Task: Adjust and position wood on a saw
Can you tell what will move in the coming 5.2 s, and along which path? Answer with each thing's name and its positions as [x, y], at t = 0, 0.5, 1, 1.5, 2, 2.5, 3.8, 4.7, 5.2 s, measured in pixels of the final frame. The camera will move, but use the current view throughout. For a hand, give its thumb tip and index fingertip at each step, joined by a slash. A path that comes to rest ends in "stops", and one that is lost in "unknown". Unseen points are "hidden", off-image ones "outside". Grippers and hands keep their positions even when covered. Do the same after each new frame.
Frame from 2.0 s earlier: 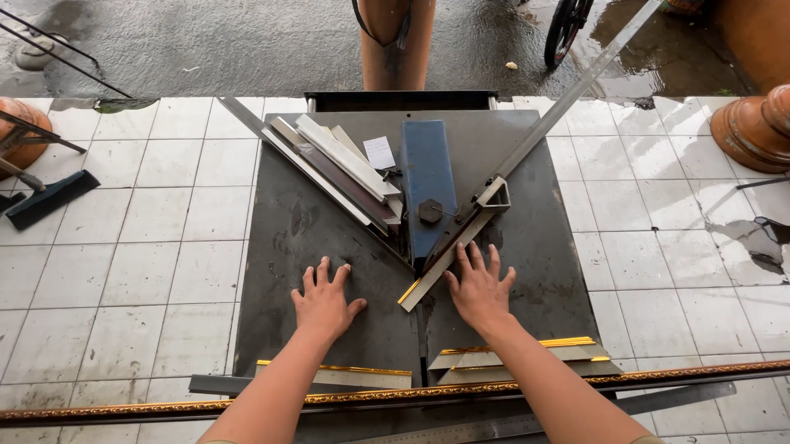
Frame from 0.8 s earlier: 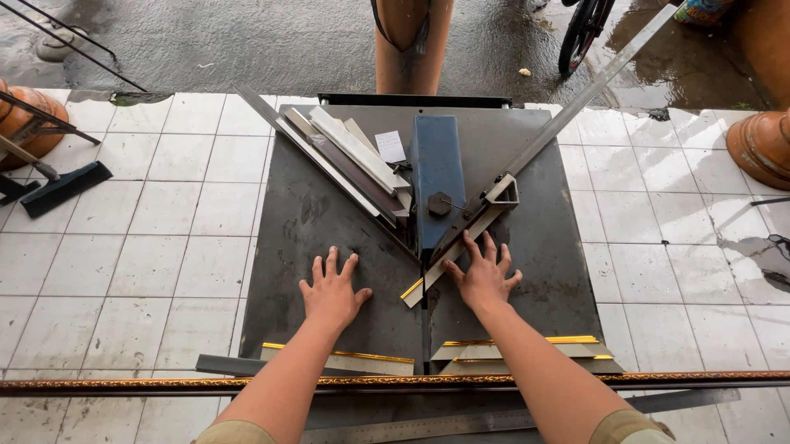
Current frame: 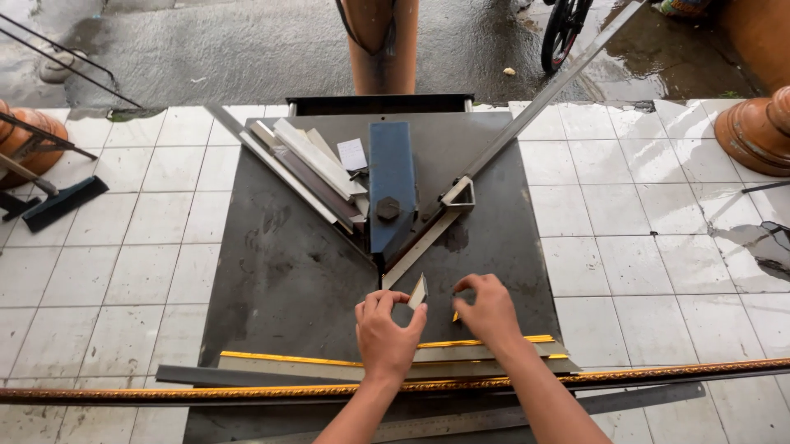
short gold-edged molding strip: [421, 248] [421, 248] [421, 248] [421, 248] [421, 248] [422, 261] [456, 370] hidden hidden
second gold-edged molding strip: [294, 365] [294, 365] [294, 365] [294, 365] [294, 365] [294, 365] [282, 370] [321, 298] [333, 245]
small molding offcut: [418, 292] [536, 288] [556, 253] hidden hidden hidden hidden hidden hidden
left hand: [421, 307]/[410, 304] [546, 304]/[528, 296] [566, 262]/[557, 261] [575, 264]/[557, 262] [534, 263]/[532, 272] [316, 358]/[337, 395] [311, 369]/[317, 359] [347, 342]/[342, 304] [349, 312]/[344, 247]
right hand: [456, 299]/[457, 292] [543, 265]/[523, 265] [557, 239]/[552, 239] [523, 240]/[509, 250] [541, 214]/[534, 208] [445, 261]/[422, 240] [468, 367]/[466, 345] [437, 286]/[458, 260] [439, 284]/[462, 260]

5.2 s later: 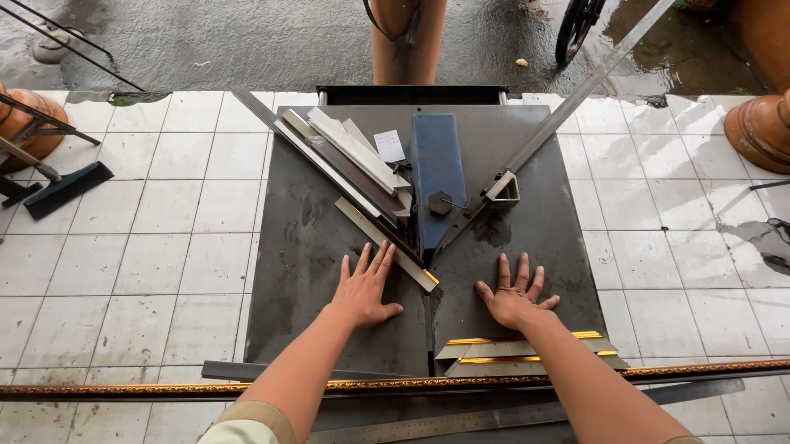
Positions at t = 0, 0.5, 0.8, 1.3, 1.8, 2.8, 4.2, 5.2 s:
second gold-edged molding strip: [386, 244] [385, 244] [386, 231] [383, 217] [379, 238] [385, 309] [452, 239] [460, 239]
tiny triangular molding chip: hidden hidden hidden [437, 270] [440, 287] hidden hidden [481, 295]
left hand: [401, 311]/[393, 246] [400, 310]/[397, 260] [392, 286]/[395, 247] [394, 275]/[395, 234] [390, 302]/[392, 258] [346, 277]/[335, 250] [367, 280]/[337, 245] [368, 288]/[353, 251]
right hand: [482, 283]/[503, 259] [482, 283]/[503, 260] [479, 270]/[502, 247] [479, 257]/[500, 235] [422, 294]/[434, 280] [417, 320]/[423, 278] [470, 260]/[471, 228] [478, 258]/[471, 231]

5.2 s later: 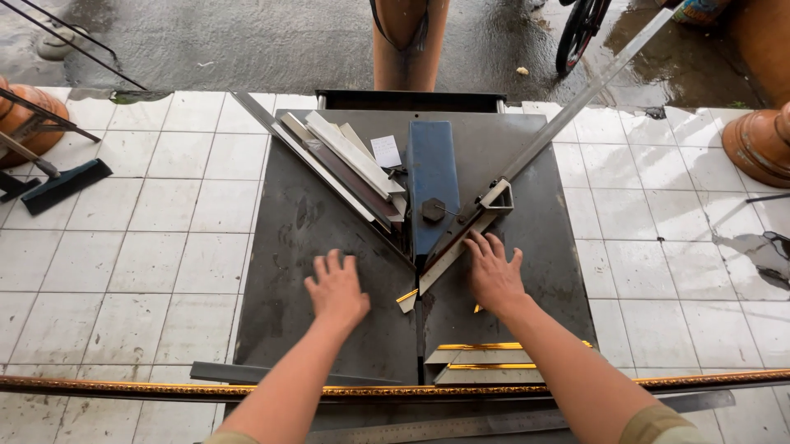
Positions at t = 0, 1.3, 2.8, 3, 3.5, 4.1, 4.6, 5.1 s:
second gold-edged molding strip: [458, 250] [501, 348] hidden hidden hidden hidden hidden hidden
dark-backed gold-edged molding strip: [247, 374] [247, 374] [247, 374] [247, 374] [247, 374] [247, 374] [320, 358] [283, 320]
small molding offcut: [407, 300] [456, 356] hidden hidden hidden hidden hidden hidden
left hand: [364, 298]/[350, 260] [458, 375]/[450, 358] [586, 336]/[562, 322] [582, 294]/[568, 296] [646, 359]/[637, 303] [272, 369]/[286, 355] [277, 373]/[279, 350] [226, 335]/[230, 330]
right hand: [475, 270]/[468, 242] [479, 313]/[470, 306] [616, 224]/[586, 235] [663, 269]/[615, 247] [616, 302]/[539, 297] [458, 316]/[408, 319] [401, 324]/[367, 332] [376, 345]/[367, 340]

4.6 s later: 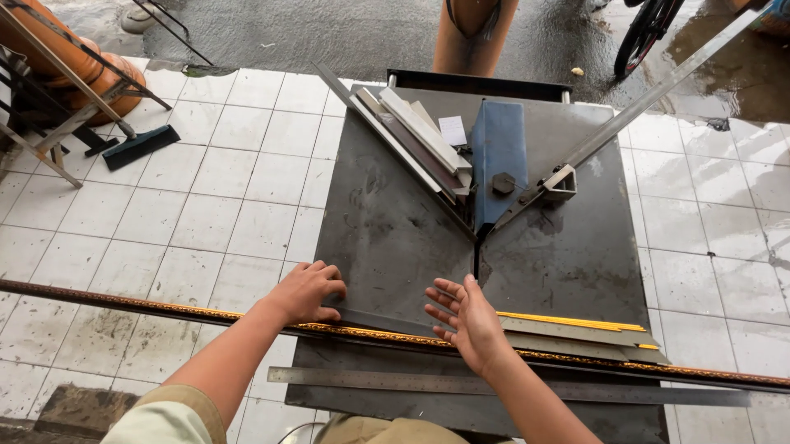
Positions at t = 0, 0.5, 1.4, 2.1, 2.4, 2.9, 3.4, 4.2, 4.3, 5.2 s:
dark-backed gold-edged molding strip: [364, 319] [328, 282] [422, 213] [435, 196] [436, 195] [435, 178] [429, 196] [399, 294] [400, 293] [484, 248]
left hand: [338, 317]/[340, 298] [296, 277]/[301, 272] [431, 283]/[442, 245] [456, 276]/[452, 230] [456, 273]/[453, 229] [453, 250]/[453, 211] [448, 273]/[448, 230] [460, 290]/[453, 271] [455, 301]/[444, 269] [436, 299]/[433, 274]
right hand: [470, 275]/[434, 282] [445, 291]/[433, 289] [500, 260]/[505, 253] [527, 267]/[550, 245] [526, 265]/[550, 243] [527, 243]/[550, 223] [521, 263]/[544, 245] [494, 285]/[500, 258] [489, 285]/[491, 263] [505, 249]/[518, 225]

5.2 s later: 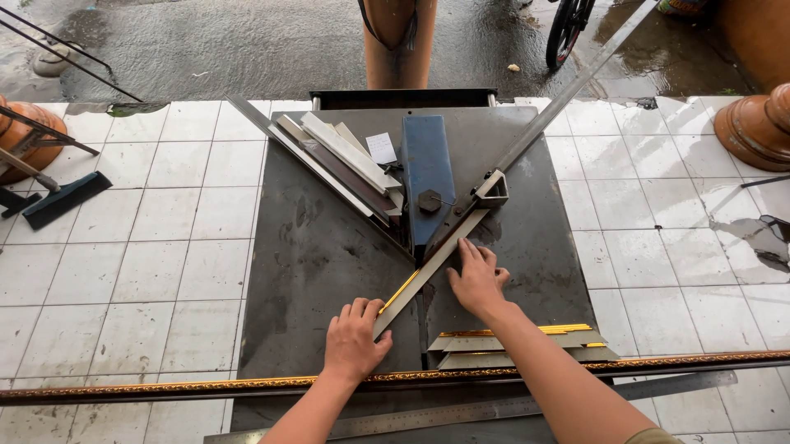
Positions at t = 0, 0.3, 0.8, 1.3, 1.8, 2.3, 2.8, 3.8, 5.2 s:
dark-backed gold-edged molding strip: [427, 271] [429, 269] [430, 259] [427, 242] [435, 260] [488, 294] stops
longer molding offcut: hidden hidden hidden hidden hidden [419, 300] [423, 273] [427, 272] [619, 285]
left hand: [386, 332]/[380, 306] [385, 333]/[381, 312] [384, 319]/[385, 311] [384, 300]/[382, 296] [383, 327]/[382, 319] [392, 308]/[391, 301] [397, 283]/[394, 280] [397, 281]/[394, 278] [618, 305]/[613, 282]
right hand: [449, 268]/[461, 240] [453, 264]/[461, 238] [475, 260]/[456, 232] [468, 242]/[455, 215] [470, 269]/[458, 237] [475, 294]/[478, 278] [448, 276]/[455, 266] [447, 278]/[453, 264] [622, 270]/[595, 277]

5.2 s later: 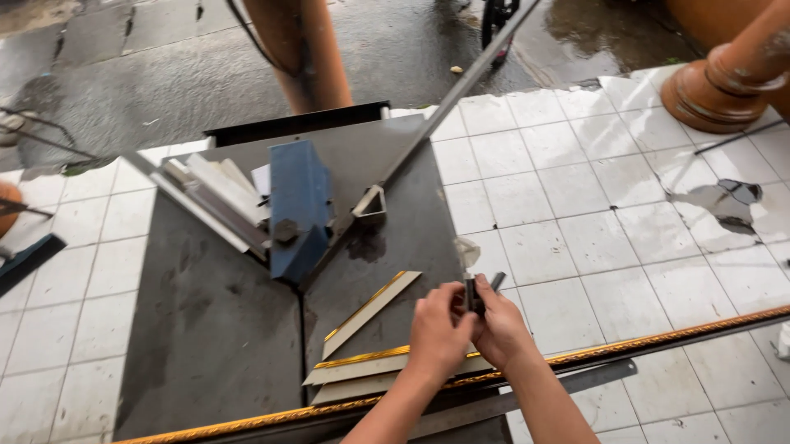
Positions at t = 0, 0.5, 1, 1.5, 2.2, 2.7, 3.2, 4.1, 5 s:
dark-backed gold-edged molding strip: [370, 314] [370, 314] [370, 314] [370, 314] [357, 315] [366, 342] stops
longer mitered gold-edged strip: [377, 366] [377, 366] [377, 366] [377, 366] [377, 366] [375, 361] [374, 365] [318, 386] [337, 383]
long ornate brown and gold molding: [451, 382] [451, 382] [451, 382] [451, 382] [451, 382] [451, 382] [451, 382] [451, 382] outside
longer molding offcut: [475, 294] [509, 256] hidden hidden hidden hidden hidden hidden hidden
left hand: [468, 316]/[466, 292] [475, 260]/[484, 254] [474, 258]/[479, 263] [477, 258]/[479, 259] [285, 311]/[329, 301] [268, 400]/[287, 395] [279, 398]/[293, 395] [267, 438]/[259, 428] outside/[253, 443]
right hand: [481, 276]/[460, 287] [506, 247]/[509, 251] [434, 241]/[437, 239] [458, 213]/[464, 226] [371, 306]/[353, 277] [448, 320]/[447, 320] [453, 351]/[445, 341] [376, 376]/[374, 376] outside/[348, 415]

